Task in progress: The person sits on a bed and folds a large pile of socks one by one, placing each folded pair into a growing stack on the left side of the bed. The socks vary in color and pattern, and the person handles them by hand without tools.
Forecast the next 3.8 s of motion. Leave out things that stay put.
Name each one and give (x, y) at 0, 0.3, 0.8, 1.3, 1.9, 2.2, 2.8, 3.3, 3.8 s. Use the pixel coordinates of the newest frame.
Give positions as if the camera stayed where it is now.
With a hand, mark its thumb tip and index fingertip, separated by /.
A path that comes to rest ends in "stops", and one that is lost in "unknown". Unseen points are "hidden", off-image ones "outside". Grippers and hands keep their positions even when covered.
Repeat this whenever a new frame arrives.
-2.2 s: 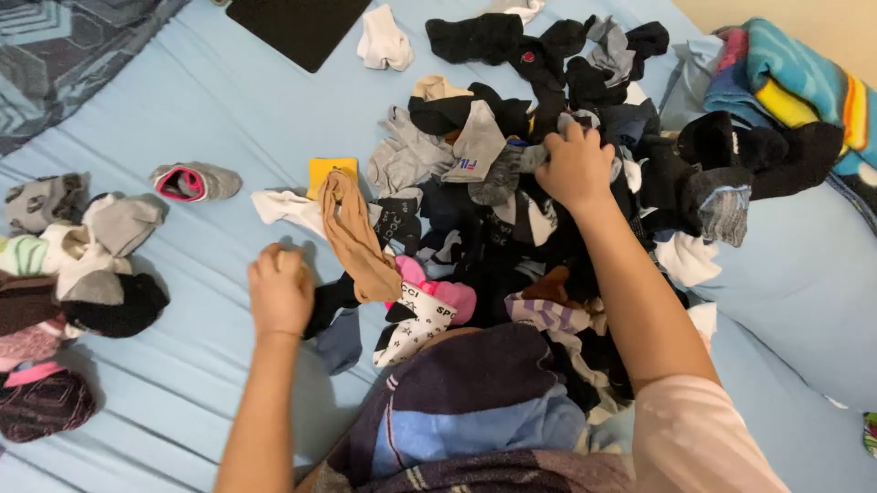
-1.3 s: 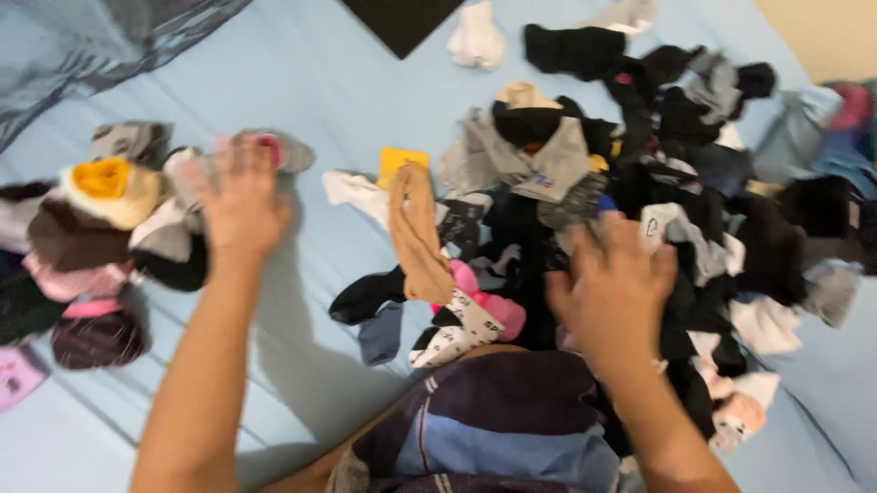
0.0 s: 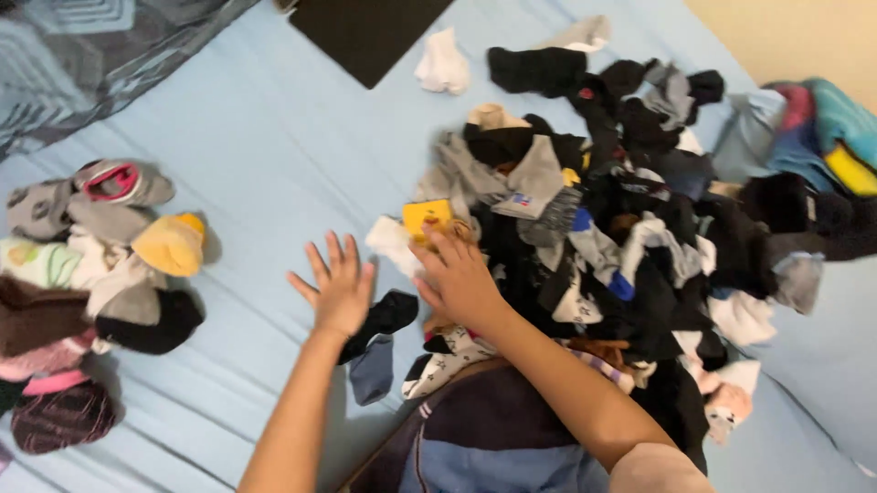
yellow sock with cherry motif: (428, 219) (422, 213) (422, 213) (398, 210) (336, 360) outside outside outside outside
tan stocking: hidden hidden hidden hidden hidden hidden (666, 252) outside (833, 486)
grey sock with blue heel and toe: (599, 255) (599, 255) (603, 295) (635, 385) (656, 404) (669, 414) (689, 433) stops
white star-patterned sock: (575, 301) (575, 301) (575, 301) (605, 341) (617, 347) stops
left hand: (368, 266)/(347, 239) (432, 284)/(391, 257) (395, 247)/(382, 224) (394, 225)/(376, 221) (301, 348)/(271, 292) (231, 467)/(225, 455) (215, 475)/(208, 457) outside outside
right hand: (416, 279)/(412, 247) (521, 205)/(525, 190) (601, 264)/(611, 240) (629, 358)/(633, 346) (565, 244)/(544, 244) (542, 219)/(539, 213) (636, 231)/(626, 231) outside outside

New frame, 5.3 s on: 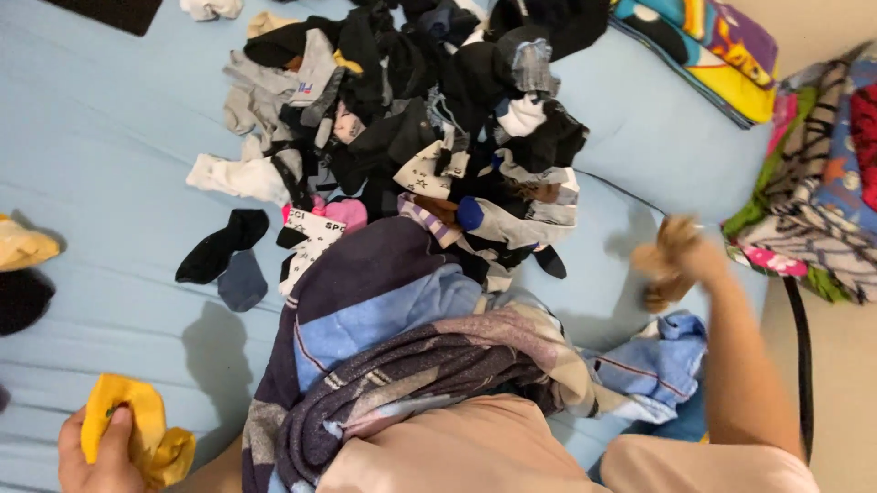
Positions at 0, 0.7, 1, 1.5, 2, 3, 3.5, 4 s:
yellow sock with cherry motif: (134, 425) (128, 414) (138, 412) (174, 389) (173, 385) (165, 398) stops
tan stocking: (667, 267) (655, 288) stops
tan stocking: (673, 244) (665, 261) stops
grey sock with blue heel and toe: (507, 223) (406, 88) (346, 126) stops
peach animal-face sock: (561, 194) (561, 194) (561, 194) (549, 212) (603, 190) (552, 240) stops
white star-patterned sock: (429, 170) (392, 149) (407, 167) stops
brown sock: (544, 193) (444, 115) (374, 62) (394, 64) stops
black sock with white lettering: hidden hidden (520, 177) (520, 177) (520, 177) (494, 147) (502, 179) (515, 167)
left hand: (119, 409)/(111, 405) (110, 398)/(100, 399) (119, 395)/(118, 403) (153, 387)/(146, 383) (154, 385)/(147, 381) (143, 393)/(133, 392) (146, 397)/(138, 394) (141, 403)/(125, 408)
right hand: (673, 257)/(682, 264) (436, 107)/(453, 67) (426, 130)/(399, 64) (551, 214)/(566, 213) (607, 190)/(617, 173) (464, 200)/(452, 191) (441, 245)/(442, 228) (492, 207)/(476, 192)

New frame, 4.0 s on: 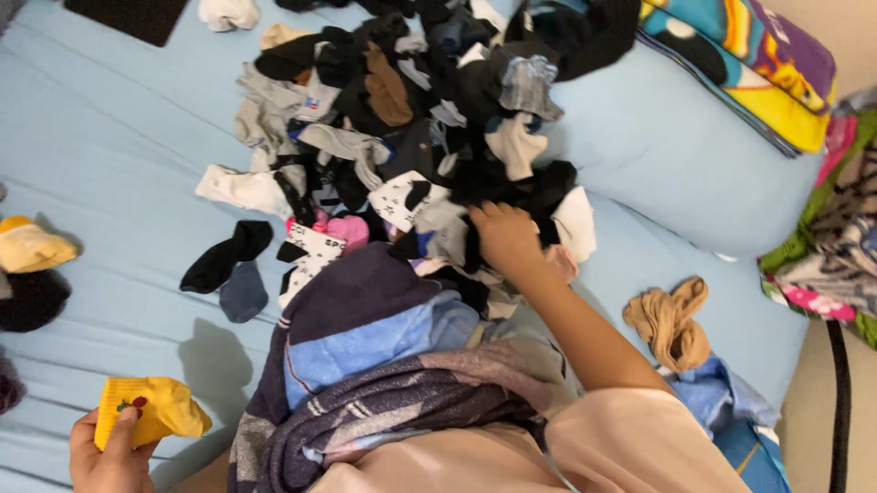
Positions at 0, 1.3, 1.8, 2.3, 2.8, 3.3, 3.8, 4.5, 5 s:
yellow sock with cherry motif: (151, 408) (292, 207) (298, 228) (297, 238) (286, 201) (260, 197) stops
white houndstooth sock: hidden hidden hidden hidden hidden (416, 119) (268, 86) (272, 62) (380, 260)
white houndstooth sock: hidden hidden hidden hidden hidden hidden (279, 93) (290, 80) (395, 239)
grey FILA sock: (317, 96) (317, 96) (336, 105) (386, 201) (426, 203) (468, 226) (471, 219) (468, 215) (467, 207)
plain white sock: (243, 189) (223, 176) (239, 186) (242, 194) (219, 174) stops
left hand: (127, 410)/(113, 414) (305, 208)/(293, 195) (309, 228)/(292, 217) (305, 233)/(289, 225) (271, 191)/(267, 184) (422, 123)/(410, 117) (244, 121)/(240, 87) (260, 106)/(253, 30) (361, 334)/(385, 284)
right hand: (489, 231)/(474, 214) (421, 181)/(422, 159) (339, 94)/(341, 67) (404, 205)/(412, 197) (448, 204)/(468, 206) (475, 211)/(492, 220) (470, 202)/(483, 206) (466, 202)/(475, 197) (460, 192)/(465, 181)

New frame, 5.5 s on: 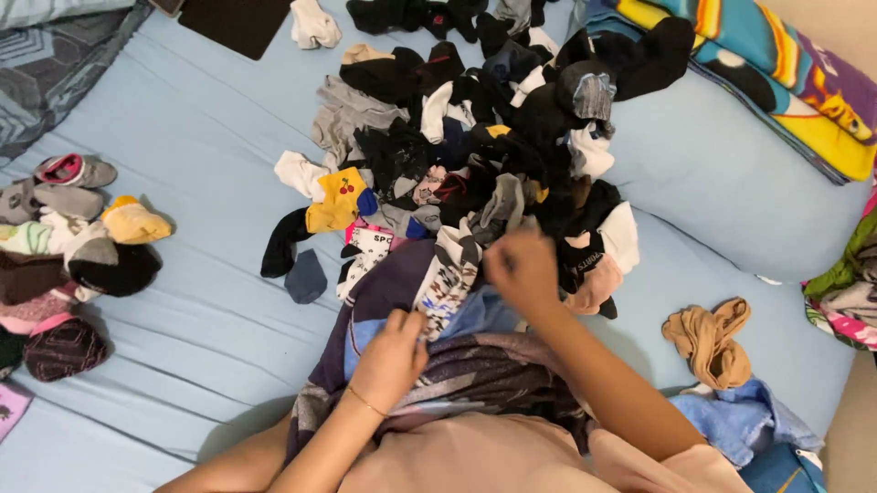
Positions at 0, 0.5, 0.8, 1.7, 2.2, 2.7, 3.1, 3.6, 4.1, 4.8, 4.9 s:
white houndstooth sock: (445, 285) (437, 312) (446, 324) (459, 274) (438, 341) (438, 318) (413, 290) (401, 273) (445, 299) (421, 302) (422, 295)
white houndstooth sock: (455, 260) (447, 285) (459, 291) (391, 342) (397, 366) (404, 347) (387, 326) (382, 310) (376, 305) (300, 412) (341, 378)
left hand: (422, 347)/(425, 326) (441, 274)/(446, 240) (465, 274)/(454, 257) (406, 313)/(417, 278) (417, 279)/(427, 239) (425, 296)/(422, 240) (393, 258)/(378, 213) (333, 258)/(312, 238) (458, 317)/(446, 298) (311, 327)/(336, 320) (328, 309)/(364, 301)
right hand: (487, 249)/(494, 252) (468, 263)/(474, 256) (475, 283)/(487, 260) (472, 237)/(472, 173) (452, 275)/(431, 260) (439, 308)/(436, 254) (413, 347)/(401, 317) (491, 276)/(490, 268) (496, 271)/(497, 284) (435, 236)/(437, 267) (419, 247)/(405, 265)

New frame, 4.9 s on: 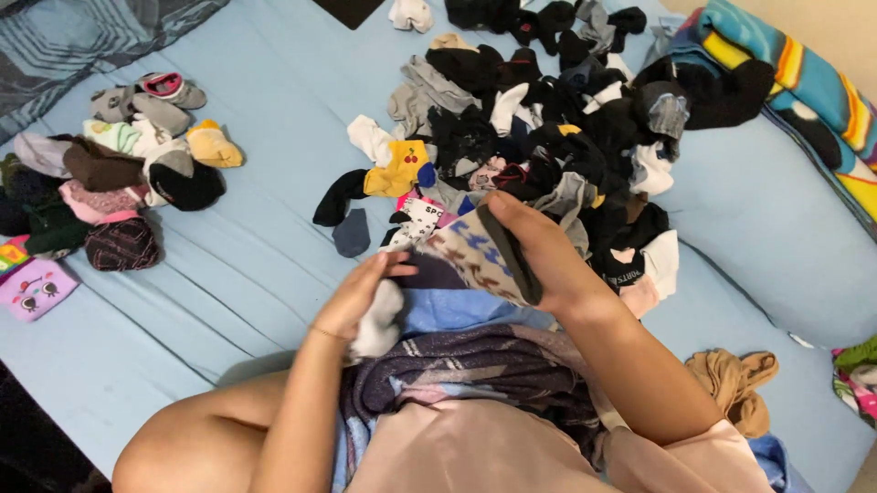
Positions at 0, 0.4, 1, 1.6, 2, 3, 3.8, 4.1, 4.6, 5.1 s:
white houndstooth sock: (477, 255) (467, 263) (487, 263) (447, 285) (445, 287) (482, 256) (480, 270) (481, 271) (518, 258) (518, 258)
white houndstooth sock: (377, 322) (393, 322) (400, 327) (389, 329) (399, 340) (384, 312) (387, 348) (354, 326) (424, 294) (436, 256)
left hand: (383, 252)/(411, 258) (400, 254)/(427, 263) (418, 277)/(427, 272) (395, 273)/(397, 280) (431, 281)/(431, 283) (371, 266)/(375, 253) (401, 281)/(381, 250) (358, 284)/(355, 262) (379, 293)/(390, 279) (351, 283)/(439, 275)
right hand: (494, 199)/(475, 215) (489, 213)/(463, 217) (522, 207)/(488, 224) (480, 271)/(470, 251) (455, 255)/(449, 253) (562, 265)/(555, 266) (538, 249)/(536, 258) (539, 261)/(539, 253) (448, 268)/(432, 260) (495, 309)/(434, 284)

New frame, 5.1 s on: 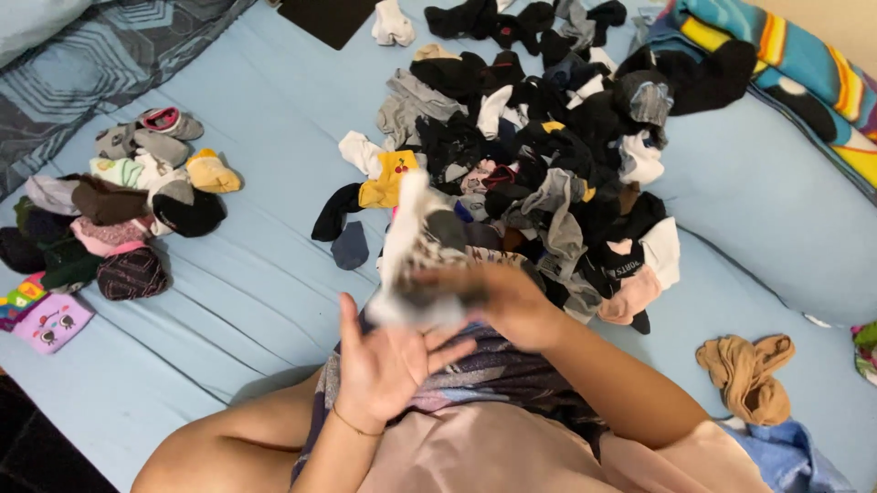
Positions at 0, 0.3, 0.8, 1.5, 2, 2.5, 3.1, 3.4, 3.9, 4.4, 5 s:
white houndstooth sock: (491, 257) (491, 257) (491, 257) (491, 257) (491, 257) (493, 283) (480, 245) (465, 245) (446, 238) (437, 237) (402, 240)
white houndstooth sock: (418, 260) (433, 303) (449, 314) (436, 309) (466, 279) (475, 277) (466, 267) (460, 262) (456, 257) (453, 261) (429, 263)
left hand: (344, 293)/(432, 280) (400, 298)/(418, 271) (419, 339)/(408, 285) (363, 288)/(352, 275) (412, 284)/(385, 272) (416, 274)/(398, 263) (491, 349)/(493, 323) (471, 337)/(473, 302) (464, 308)/(463, 295) (454, 288)/(447, 269) (418, 269)/(423, 263)
right hand: (476, 307)/(421, 287) (483, 336)/(463, 352) (463, 281)/(452, 274) (501, 323)/(504, 323) (533, 271)/(542, 265) (538, 277)/(546, 263) (530, 345)/(499, 328) (488, 318)/(484, 316) (480, 312)/(472, 293) (471, 275)/(468, 270) (429, 274)/(432, 260)

